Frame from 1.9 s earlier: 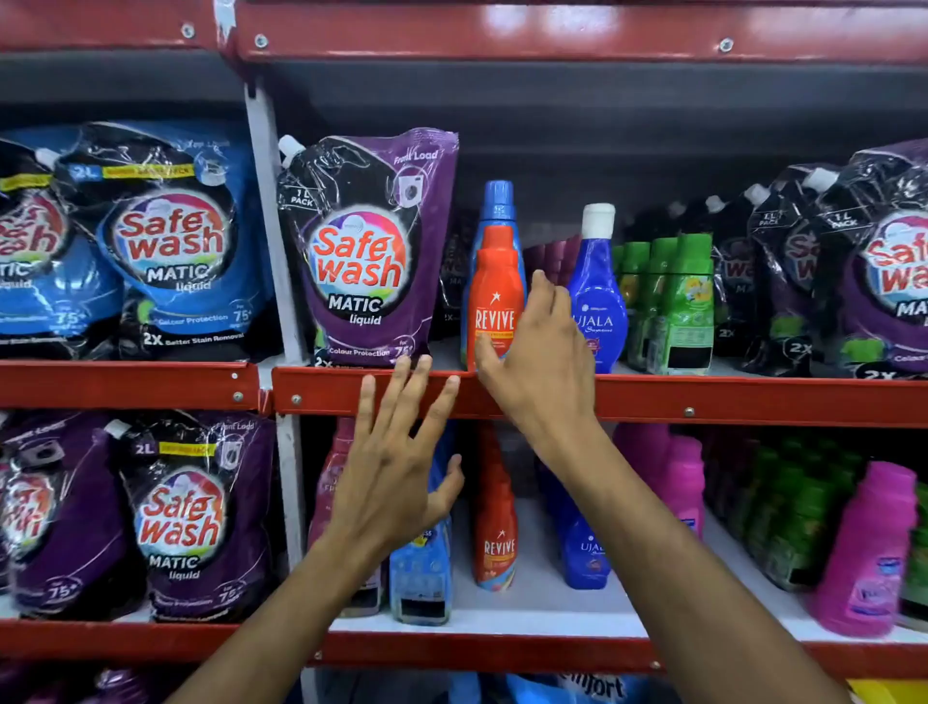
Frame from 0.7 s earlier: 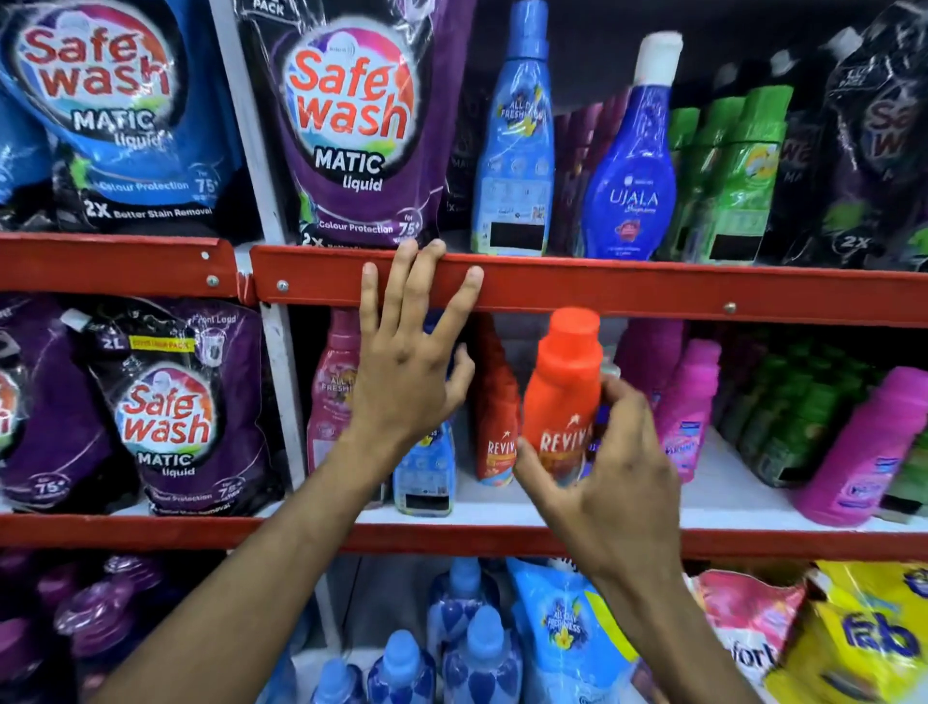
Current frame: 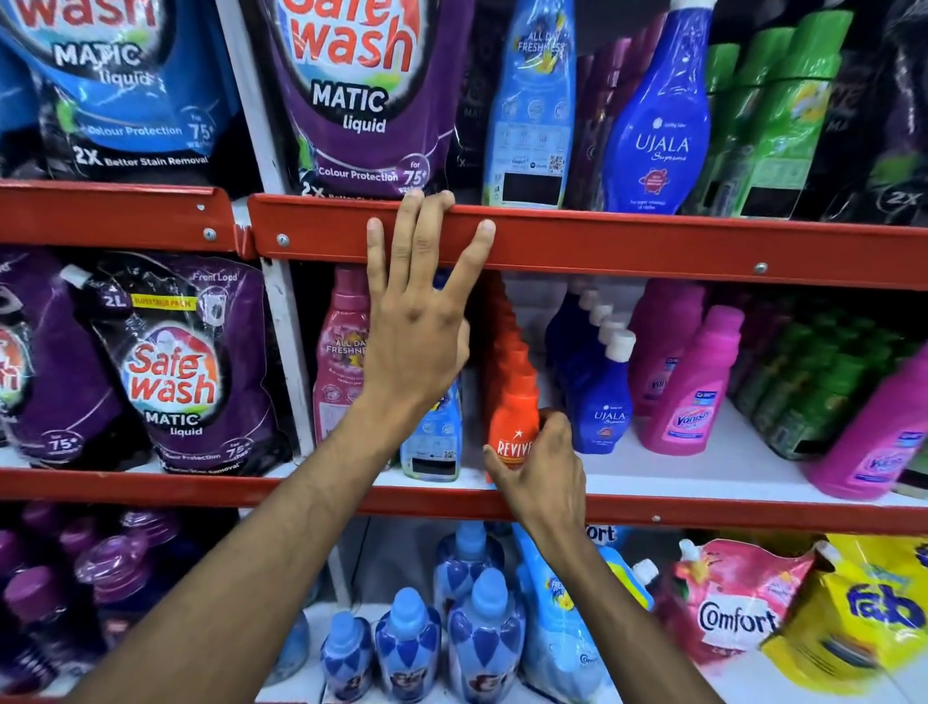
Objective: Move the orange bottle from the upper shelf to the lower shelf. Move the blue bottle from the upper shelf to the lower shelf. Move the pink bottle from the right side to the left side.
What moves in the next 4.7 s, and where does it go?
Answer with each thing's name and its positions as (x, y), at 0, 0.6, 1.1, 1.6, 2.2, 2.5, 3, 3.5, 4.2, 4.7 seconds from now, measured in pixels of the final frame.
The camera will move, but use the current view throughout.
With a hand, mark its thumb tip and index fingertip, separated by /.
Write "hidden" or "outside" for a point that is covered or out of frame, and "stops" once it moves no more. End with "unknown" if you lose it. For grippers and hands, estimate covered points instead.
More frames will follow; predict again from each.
dark blue Ujala bottle with white cap: (663, 116) (663, 116) (663, 116) (659, 103) (750, 288) (663, 397) (618, 421) stops
pink Vanish bottle: (882, 428) (882, 428) (882, 428) (882, 428) (882, 428) (882, 428) (882, 428) (882, 428) (899, 419) (871, 413)
left hand: (440, 308)/(477, 214) (478, 305)/(481, 217) (561, 284)/(549, 185) (546, 295)/(544, 204) (558, 289)/(544, 210) (556, 287)/(535, 206) (558, 282)/(536, 205) (663, 371)/(645, 263) (710, 576)/(720, 492) (658, 572)/(668, 492)
right hand: (489, 446)/(537, 423) (532, 399)/(591, 362) (660, 171)/(764, 60) (606, 148)/(744, 16) (685, 329)/(807, 250) (620, 425)/(692, 370) (581, 450)/(636, 404) (658, 451)/(709, 413) (828, 461)/outside (817, 449)/(889, 440)

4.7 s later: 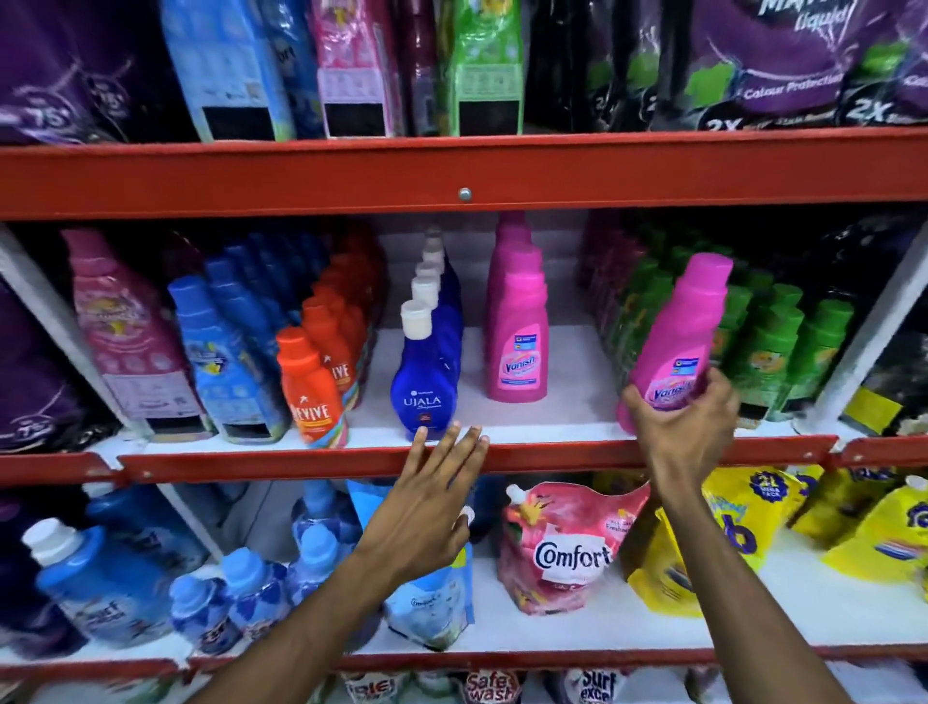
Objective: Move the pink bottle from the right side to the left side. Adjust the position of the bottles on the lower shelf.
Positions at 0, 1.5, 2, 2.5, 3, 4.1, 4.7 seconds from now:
pink Vanish bottle: (677, 345) (525, 354) stops
left hand: (466, 518)/(480, 440) (278, 444)/(277, 421) (303, 438)/(303, 411) (317, 429)/(311, 404) (320, 426)/(312, 402) (408, 424)/(390, 387) (407, 426)/(396, 390)
right hand: (629, 386)/(702, 372) (374, 422)/(369, 397) (339, 431)/(343, 400) (336, 422)/(341, 395) (336, 419)/(347, 391) (448, 419)/(468, 385) (442, 415)/(456, 385)

